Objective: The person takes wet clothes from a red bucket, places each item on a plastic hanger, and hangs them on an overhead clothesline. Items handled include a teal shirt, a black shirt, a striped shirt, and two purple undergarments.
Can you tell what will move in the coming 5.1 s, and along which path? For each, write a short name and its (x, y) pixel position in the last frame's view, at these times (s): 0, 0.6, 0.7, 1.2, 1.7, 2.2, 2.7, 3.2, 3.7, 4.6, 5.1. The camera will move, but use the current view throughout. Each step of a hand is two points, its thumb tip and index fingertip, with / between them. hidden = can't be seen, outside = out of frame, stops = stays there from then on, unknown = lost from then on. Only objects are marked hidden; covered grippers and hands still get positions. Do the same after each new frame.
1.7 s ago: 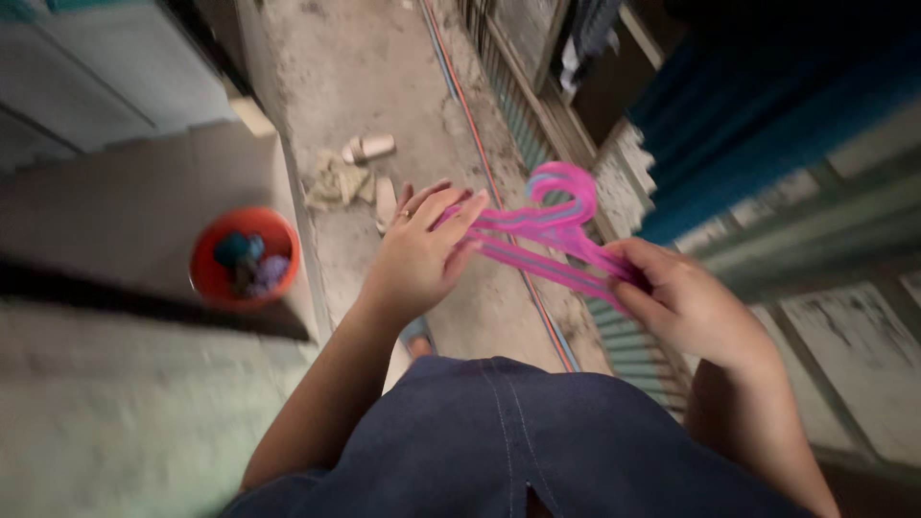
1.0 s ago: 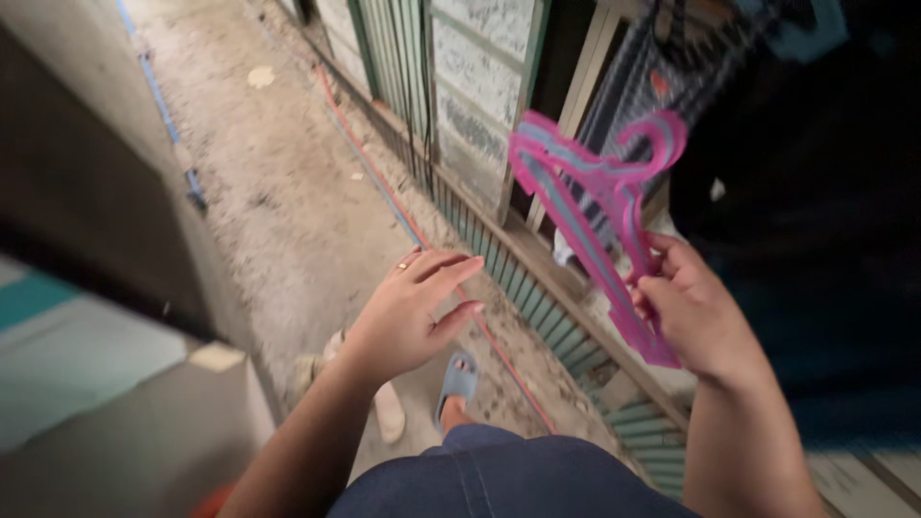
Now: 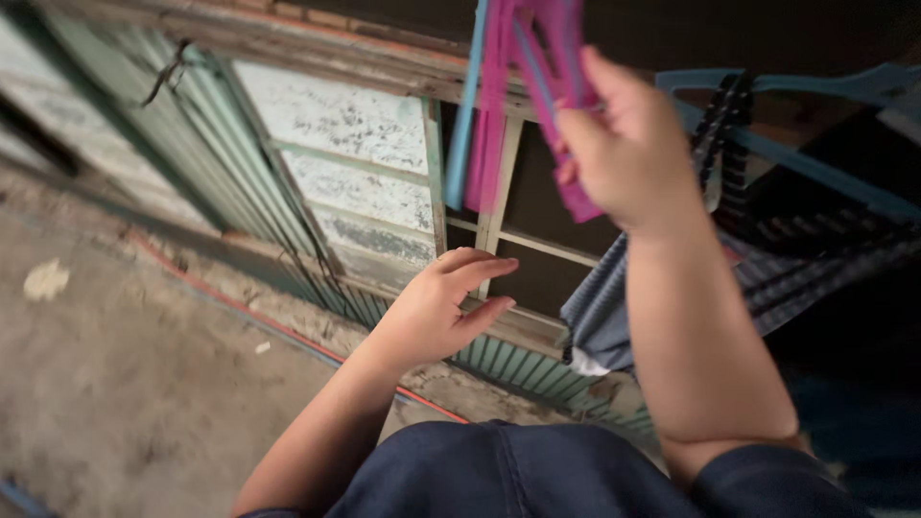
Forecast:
bunch of pink and blue hangers: (558, 86) (297, 22) (301, 33) (355, 70) hidden hidden hidden hidden hidden hidden hidden
left hand: (506, 306)/(512, 265) (333, 263)/(355, 229) (335, 263)/(357, 231) (449, 425)/(478, 409) outside outside outside outside outside outside (440, 379)/(456, 383)
right hand: (560, 110)/(546, 64) (319, 55)/(318, 1) (314, 56)/outside (526, 428)/(553, 400) outside outside outside outside outside outside outside

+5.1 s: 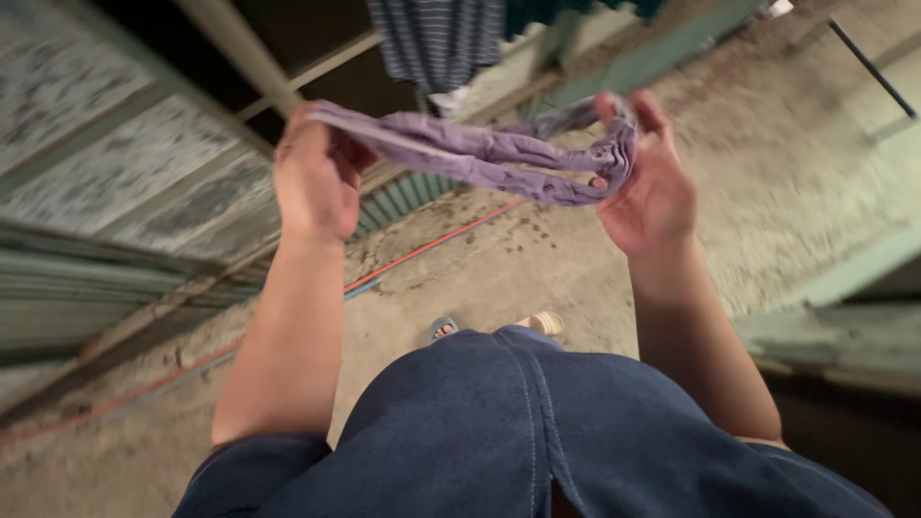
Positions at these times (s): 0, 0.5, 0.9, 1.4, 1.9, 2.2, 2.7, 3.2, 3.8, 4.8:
purple patterned underwear: (475, 155) (337, 176) (296, 112) (268, 169) (240, 154) (218, 126) (217, 161) (251, 153) (288, 191) (269, 171)
left hand: (332, 125)/(344, 112) (327, 175)/(322, 170) (241, 168)/(240, 181) (125, 159)/(134, 161) (253, 183)/(190, 169) (196, 144)/(155, 119) (95, 168)/(110, 157) (157, 199)/(165, 174) (164, 188)/(149, 178) (115, 153)/(121, 141)
right hand: (632, 159)/(641, 95) (370, 128)/(342, 53) (378, 67)/outside (365, 51)/(330, 51) (293, 26)/outside (269, 87)/outside (351, 156)/(339, 142) (358, 126)/(351, 115) (346, 128)/(329, 129) (355, 129)/(348, 126)

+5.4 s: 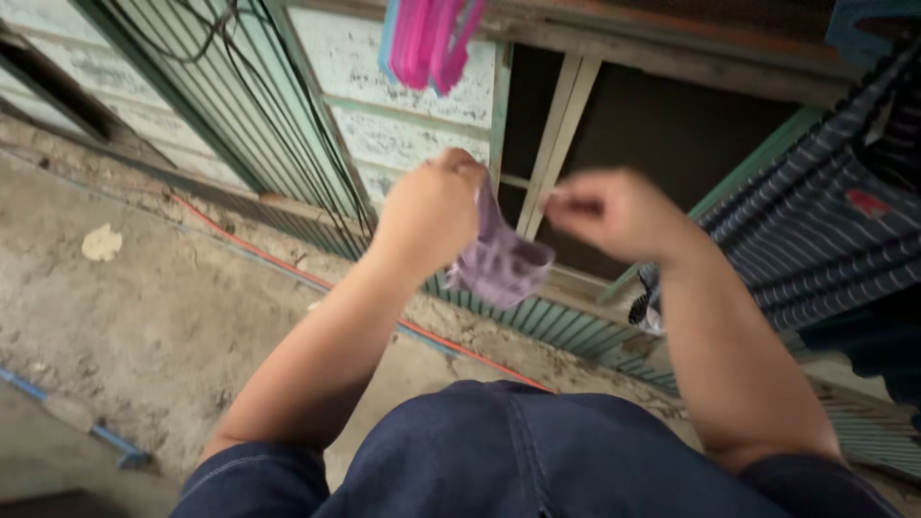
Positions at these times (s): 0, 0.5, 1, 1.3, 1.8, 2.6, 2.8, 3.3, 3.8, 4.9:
purple patterned underwear: (498, 259) (446, 247) (499, 243) (506, 238) (539, 228) (584, 199) (586, 200) (601, 247) (610, 247) (605, 222)
pink plastic hanger: hidden outside outside (568, 16) (672, 145) (682, 161) (684, 162) (642, 197) (629, 210) (669, 197)
left hand: (465, 196)/(476, 180) (463, 184)/(462, 166) (515, 168)/(517, 153) (527, 165)/(527, 149) (575, 150)/(576, 136) (599, 120)/(605, 109) (567, 116)/(577, 106) (529, 133)/(540, 129) (548, 133)/(564, 133) (530, 96)/(535, 96)
right hand: (557, 215)/(547, 204) outside outside outside (681, 163)/(677, 157) (676, 205)/(669, 204) (687, 203)/(688, 203) (672, 229)/(684, 231) (661, 240)/(672, 238) (697, 234)/(690, 233)

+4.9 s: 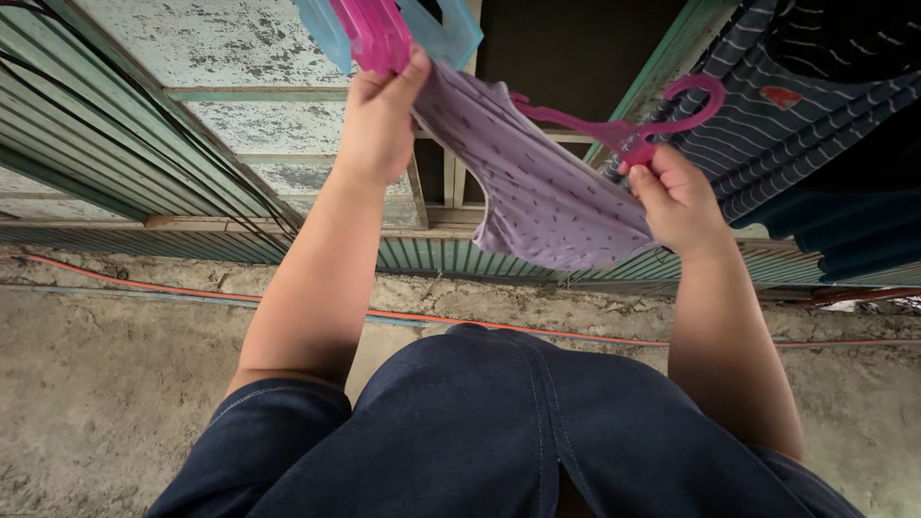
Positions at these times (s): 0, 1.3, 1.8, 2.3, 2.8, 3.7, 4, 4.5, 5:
purple patterned underwear: (540, 187) (535, 193) (552, 200) (574, 192) (570, 198) (590, 204) (564, 218) (546, 205) (571, 196)
pink plastic hanger: (597, 140) (600, 143) (546, 134) (546, 130) (531, 125) (521, 148) (520, 146) (509, 141) (495, 152)
left hand: (417, 61)/(424, 59) (418, 114)/(417, 96) (496, 127)/(492, 126) (503, 136)/(497, 126) (489, 129)/(482, 127) (487, 149)/(478, 146) (483, 146)/(475, 141) (476, 146)/(467, 145) (465, 158)/(455, 152)
right hand: (633, 173)/(626, 174) (632, 168)/(624, 167) (651, 159)/(642, 144) (691, 153)/(690, 145) (672, 180)/(686, 141) (726, 200)/(735, 192) (667, 214)/(668, 215) (605, 184)/(601, 173) (681, 158)/(664, 153)

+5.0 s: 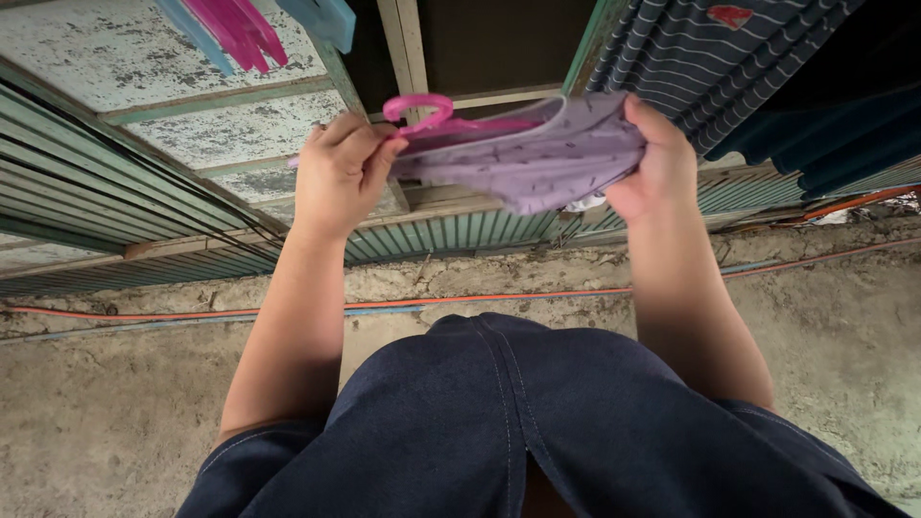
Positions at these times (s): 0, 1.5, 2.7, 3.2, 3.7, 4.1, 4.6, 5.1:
purple patterned underwear: (525, 161) (511, 136) outside outside outside (637, 3) outside outside
pink plastic hanger: (432, 129) (484, 60) outside outside outside outside outside outside
left hand: (404, 141)/(393, 136) (438, 59)/(428, 53) outside outside unknown
right hand: (634, 101)/(615, 98) (612, 112)/(627, 88) outside unknown

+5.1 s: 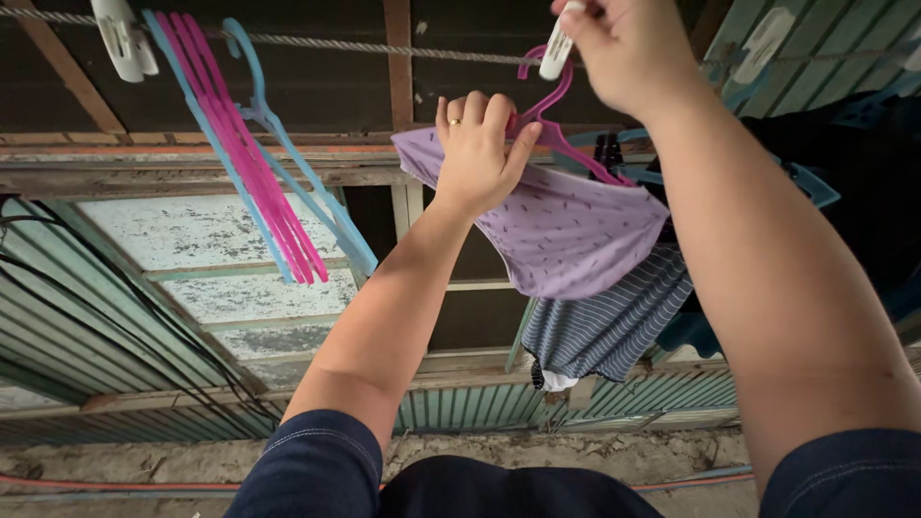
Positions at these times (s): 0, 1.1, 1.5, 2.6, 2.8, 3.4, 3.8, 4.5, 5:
purple patterned underwear: (564, 230) (499, 206) (499, 206) hidden hidden hidden hidden hidden hidden
purple patterned underwear: hidden outside outside outside outside outside outside outside (367, 498)
left hand: (536, 129)/(512, 117) (556, 517)/(572, 481) outside outside outside outside outside (448, 469)/(447, 456) (291, 422)/(287, 397)
right hand: (571, 16)/(566, 18) outside outside outside outside outside outside outside (518, 490)/(530, 491)

